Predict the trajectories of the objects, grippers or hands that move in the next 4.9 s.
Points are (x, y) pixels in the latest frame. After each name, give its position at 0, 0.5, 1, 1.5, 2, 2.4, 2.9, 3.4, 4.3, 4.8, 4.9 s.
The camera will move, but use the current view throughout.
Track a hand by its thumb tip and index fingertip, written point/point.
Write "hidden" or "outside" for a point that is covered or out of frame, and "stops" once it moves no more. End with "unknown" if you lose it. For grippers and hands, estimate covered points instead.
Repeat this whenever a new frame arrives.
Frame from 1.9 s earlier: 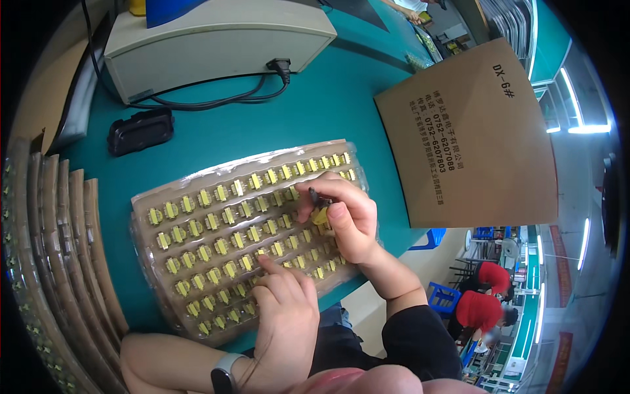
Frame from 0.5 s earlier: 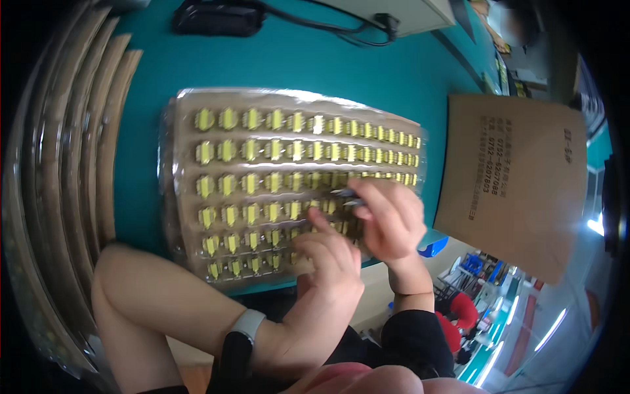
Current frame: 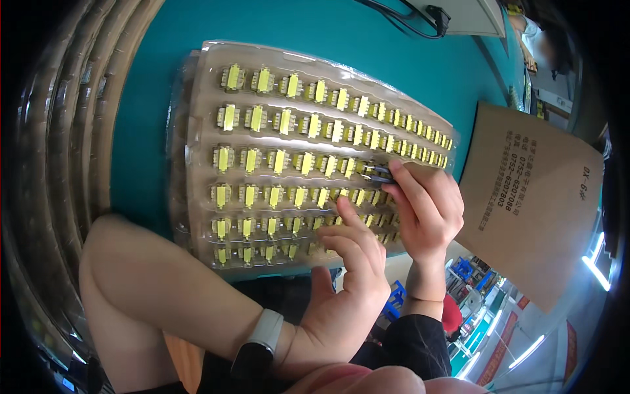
black tweezers with yellow taped end: (382, 174) (378, 175) (378, 178) (368, 175) (368, 174) (367, 173) (368, 174) (368, 174) (380, 142) stops
right hand: (384, 186)/(396, 162) (383, 185)/(392, 163) (384, 187)/(392, 165) (377, 187)/(384, 161) (378, 186)/(382, 158) (379, 186)/(383, 159) (380, 188)/(384, 159) (385, 191)/(389, 161) (390, 160)/(397, 138) (393, 159)/(399, 138) (395, 159)/(401, 138)

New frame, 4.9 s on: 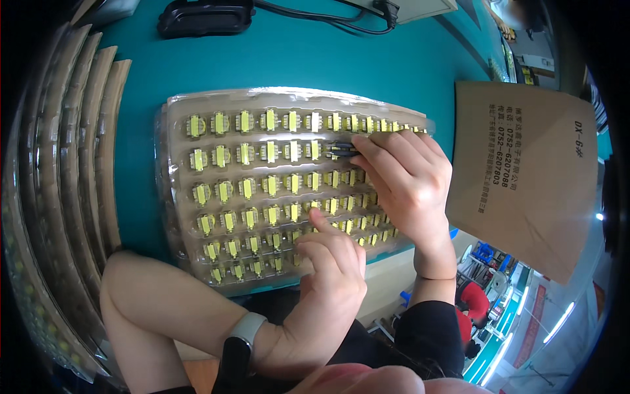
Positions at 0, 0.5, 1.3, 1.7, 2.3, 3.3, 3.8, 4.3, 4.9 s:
black tweezers with yellow taped end: (346, 150) (348, 153) (347, 152) (337, 151) (350, 124) (339, 125) (341, 126) (326, 124) (333, 125)
left hand: (321, 259)/(317, 229) (322, 260)/(317, 232) (304, 266)/(322, 231) (302, 265)/(324, 229) (301, 265)/(321, 227) (315, 258)/(316, 227) (315, 257)/(318, 225) unknown
right hand: (363, 162)/(362, 142) (360, 165)/(359, 145) (359, 164)/(357, 140) (354, 165)/(350, 138) (364, 132)/(363, 115) (352, 137)/(353, 120) stops

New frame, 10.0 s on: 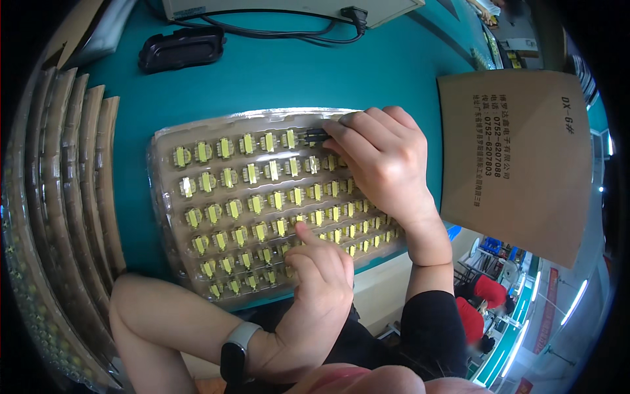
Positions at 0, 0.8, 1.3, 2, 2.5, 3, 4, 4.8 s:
right hand: (336, 144)/(334, 128) (346, 147)/(340, 133) (343, 151)/(336, 134) (344, 155)/(337, 140) (345, 155)/(339, 140) (345, 155)/(343, 145) stops

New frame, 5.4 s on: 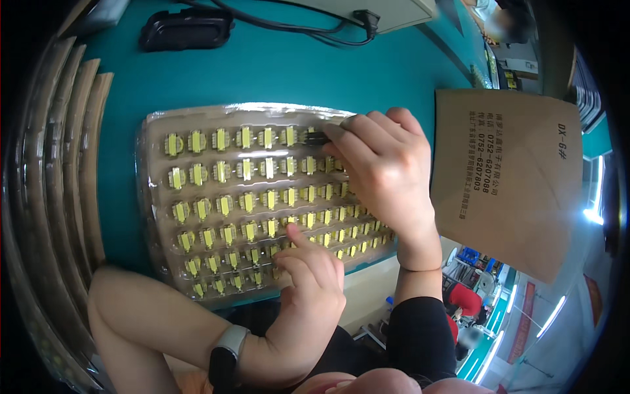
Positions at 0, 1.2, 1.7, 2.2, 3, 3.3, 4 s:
black tweezers with yellow taped end: (319, 138) (315, 139) (313, 141) (324, 139) (315, 135) (310, 132) (300, 137)
left hand: (298, 271)/(294, 244) (301, 268)/(297, 239) (298, 270)/(296, 241) (299, 270)/(292, 242) (283, 278)/(304, 236) (281, 276)/(300, 237) (297, 271)/(293, 240)
right hand: (337, 151)/(335, 135) (331, 152)/(332, 139) (329, 157)/(330, 140) (343, 155)/(343, 137) (326, 146)/(325, 124) (323, 141)/(322, 122) (316, 151)/(318, 131)

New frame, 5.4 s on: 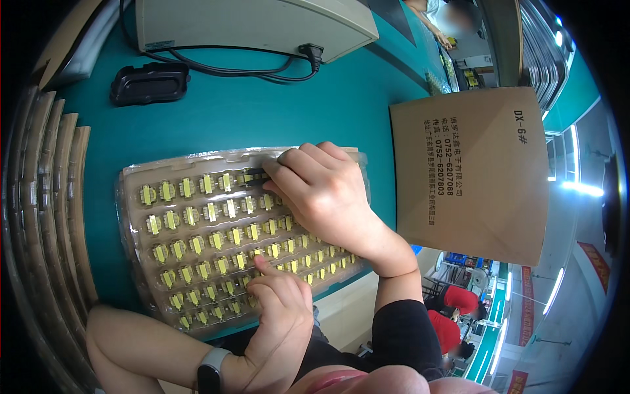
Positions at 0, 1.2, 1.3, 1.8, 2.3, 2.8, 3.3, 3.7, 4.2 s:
right hand: (275, 187)/(273, 170) (272, 189)/(269, 171) (273, 188)/(269, 170) (275, 184)/(272, 165) (274, 181)/(272, 164) (278, 180)/(274, 165) (279, 182)/(274, 167) (267, 187)/(260, 166) (266, 185)/(256, 167)

